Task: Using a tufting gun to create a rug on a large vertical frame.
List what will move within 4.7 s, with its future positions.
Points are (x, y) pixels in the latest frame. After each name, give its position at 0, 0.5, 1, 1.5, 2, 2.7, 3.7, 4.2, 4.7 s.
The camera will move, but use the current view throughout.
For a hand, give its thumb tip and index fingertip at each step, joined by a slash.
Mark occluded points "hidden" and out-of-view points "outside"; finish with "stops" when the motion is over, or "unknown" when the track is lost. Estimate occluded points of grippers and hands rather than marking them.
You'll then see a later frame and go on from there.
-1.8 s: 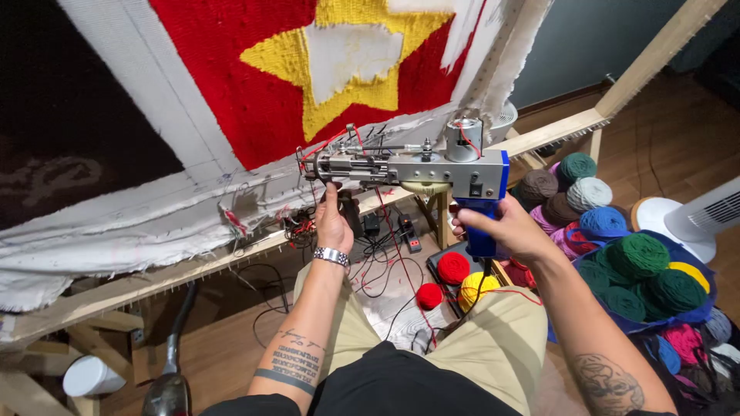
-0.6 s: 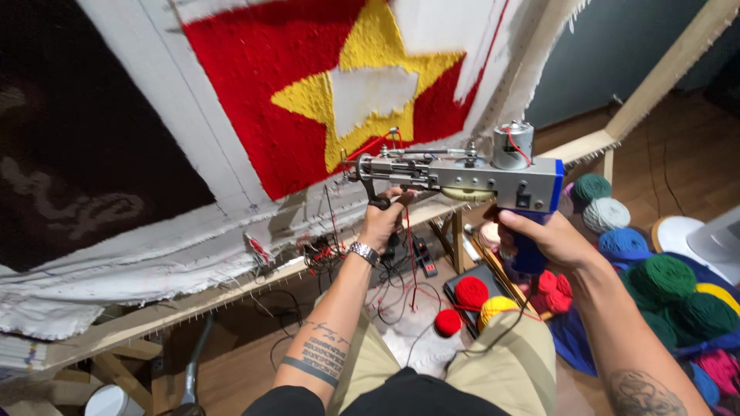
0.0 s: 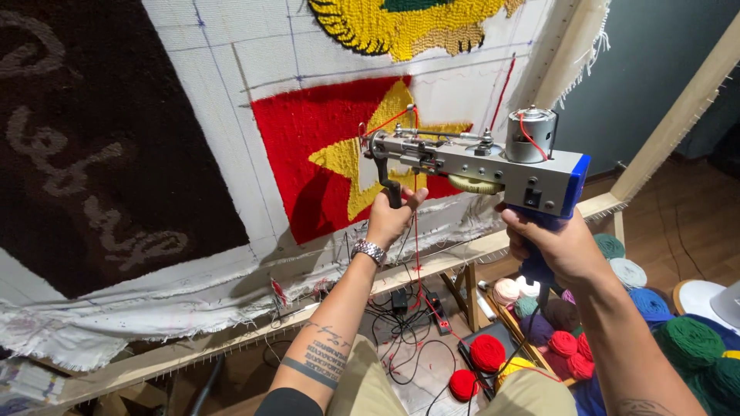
silver and blue tufting gun: (491, 171) (477, 156) (463, 158) (430, 160) (435, 162) (462, 166) (408, 173) stops
left hand: (427, 192)/(412, 198) (413, 168)/(398, 175) (404, 170)/(391, 177) (390, 168)/(378, 176) (392, 170)/(385, 163) (401, 181)/(401, 176) (376, 169)/(374, 167) (369, 168)/(365, 172) (328, 168)/(328, 168)
right hand: (504, 211)/(516, 225) (483, 194)/(495, 212) (465, 196)/(477, 212) (419, 197)/(433, 208) (427, 211)/(438, 214) (475, 219)/(474, 217) (413, 211)/(422, 212) (408, 212)/(427, 190) (397, 226)/(416, 218)

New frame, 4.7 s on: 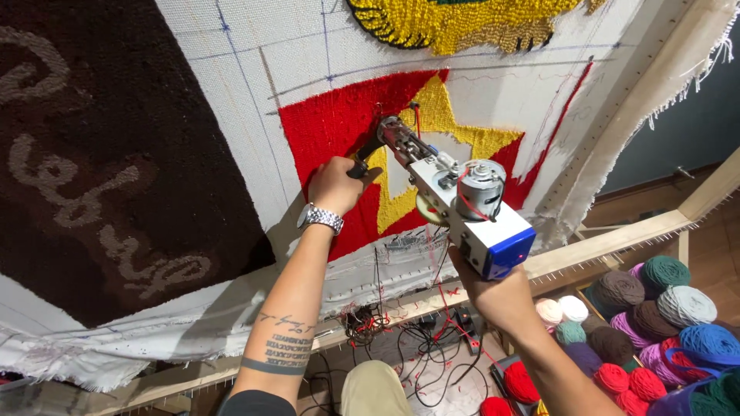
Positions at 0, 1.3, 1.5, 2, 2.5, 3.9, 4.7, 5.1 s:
silver and blue tufting gun: (456, 196) (460, 177) (464, 176) (507, 176) (577, 187) (511, 205) (473, 217) (456, 210)
left hand: (363, 184)/(363, 183) (378, 155)/(368, 174) (378, 150)/(365, 176) (418, 179)/(423, 170) (465, 199)/(472, 196) (430, 231)/(430, 238) (406, 233)/(404, 227) (398, 223)/(396, 220)
right hand: (444, 260)/(465, 249) (454, 228)/(467, 245) (457, 227)/(469, 249) (512, 231)/(521, 248) (591, 262)/(595, 254) (534, 276)/(520, 256) (494, 281)/(500, 290) (476, 276)/(485, 285)

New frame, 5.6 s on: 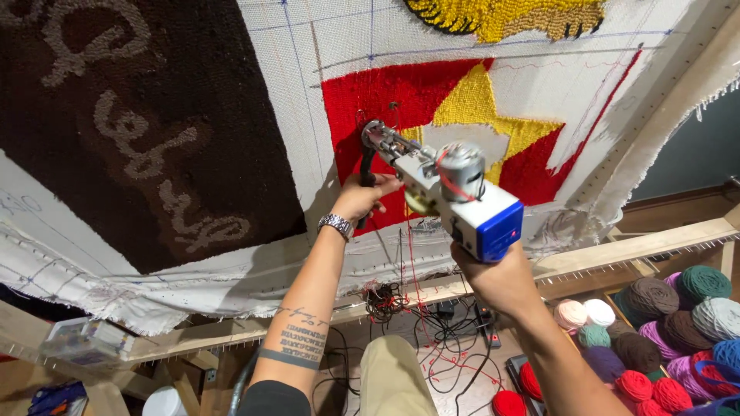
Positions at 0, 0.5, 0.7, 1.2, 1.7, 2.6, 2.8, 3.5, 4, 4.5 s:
silver and blue tufting gun: (442, 191) (451, 182) (443, 186) (443, 188) (447, 188) (454, 184) (450, 187) (448, 189) (473, 192) (524, 206)
left hand: (397, 186)/(391, 183) (396, 179)/(391, 181) (388, 172)/(385, 183) (385, 171)/(384, 193) (387, 171)/(382, 194) (382, 171)/(381, 191) (383, 170)/(381, 190) (382, 176)/(381, 193) (411, 184)/(405, 171) (443, 203)/(448, 211)
right hand: (460, 256)/(466, 224) (450, 238)/(452, 247) (444, 240)/(459, 231) (440, 245)/(445, 254) (448, 241)/(449, 249) (452, 233)/(455, 246) (448, 240)/(449, 251) (446, 243)/(447, 256) (475, 243)/(477, 257) (543, 278)/(542, 270)

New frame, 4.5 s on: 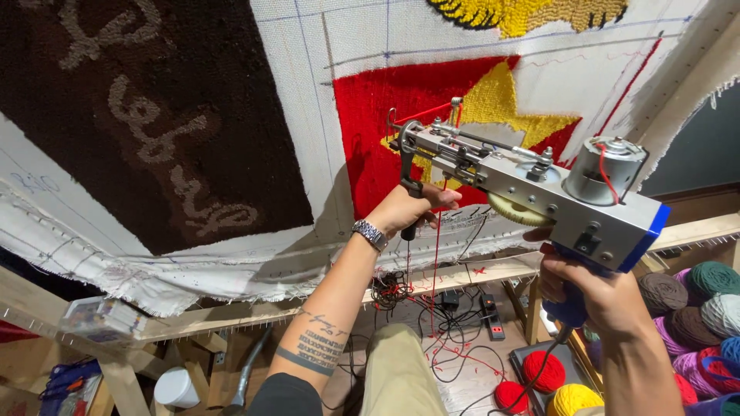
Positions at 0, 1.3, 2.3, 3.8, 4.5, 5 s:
silver and blue tufting gun: (534, 196) (506, 181) (459, 173) (461, 175) (464, 167) (495, 165)
left hand: (453, 193)/(457, 201) (440, 192)/(442, 187) (408, 166)/(408, 164) (399, 148)/(390, 166) (396, 144)/(389, 161) (416, 156)/(415, 146)
right hand: (552, 268)/(551, 261) (521, 247)/(511, 227) (457, 220)/(462, 238) (456, 224)/(457, 240) (461, 221)/(466, 238) (496, 224)/(505, 241)

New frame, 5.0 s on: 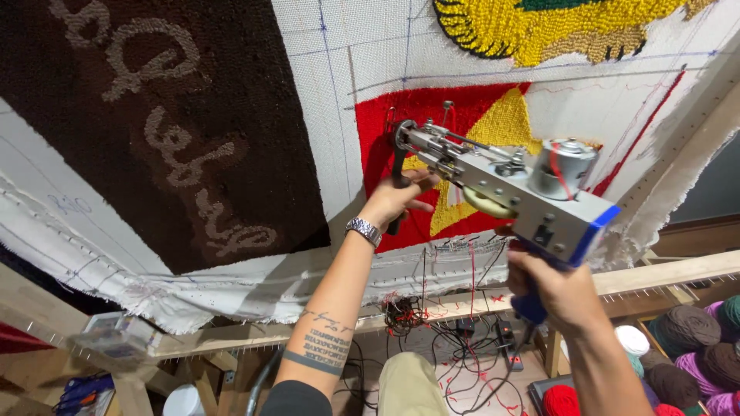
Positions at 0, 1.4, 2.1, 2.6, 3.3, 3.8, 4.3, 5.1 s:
silver and blue tufting gun: (509, 194) (607, 279) (599, 285) (603, 290) (588, 292) (575, 295) (529, 274) (532, 264)
left hand: (430, 184)/(429, 173) (392, 138)/(391, 136) (388, 134)/(388, 131) (382, 141)/(383, 152) (385, 177)/(383, 174) (395, 200)/(377, 219) (466, 269)/(460, 266) (459, 252)/(470, 254)
right hand: (511, 254)/(521, 271) (618, 356)/(613, 344) (614, 366)/(613, 354) (614, 367)/(616, 358) (606, 374)/(603, 354) (592, 376)/(593, 363) (556, 351)/(546, 327) (557, 339)/(546, 317)

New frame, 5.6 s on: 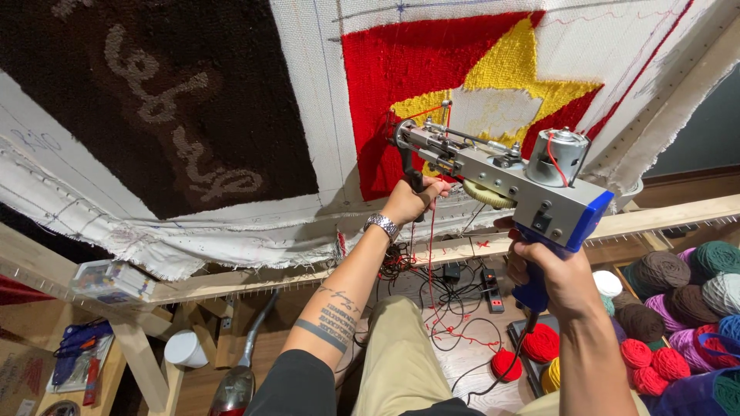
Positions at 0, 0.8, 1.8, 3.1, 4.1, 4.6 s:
silver and blue tufting gun: (505, 185) (449, 169) (450, 176) (464, 173) (569, 191) (576, 207)
left hand: (439, 186)/(447, 189) (416, 165)/(415, 163) (398, 153)/(405, 158) (414, 150)/(409, 166) (485, 176)/(484, 180) (487, 197)/(486, 199)
right hand: (521, 251)/(506, 227) (471, 220)/(472, 220) (442, 225)/(447, 241) (465, 223)/(462, 225) (582, 255)/(578, 253) (610, 254)/(607, 242)

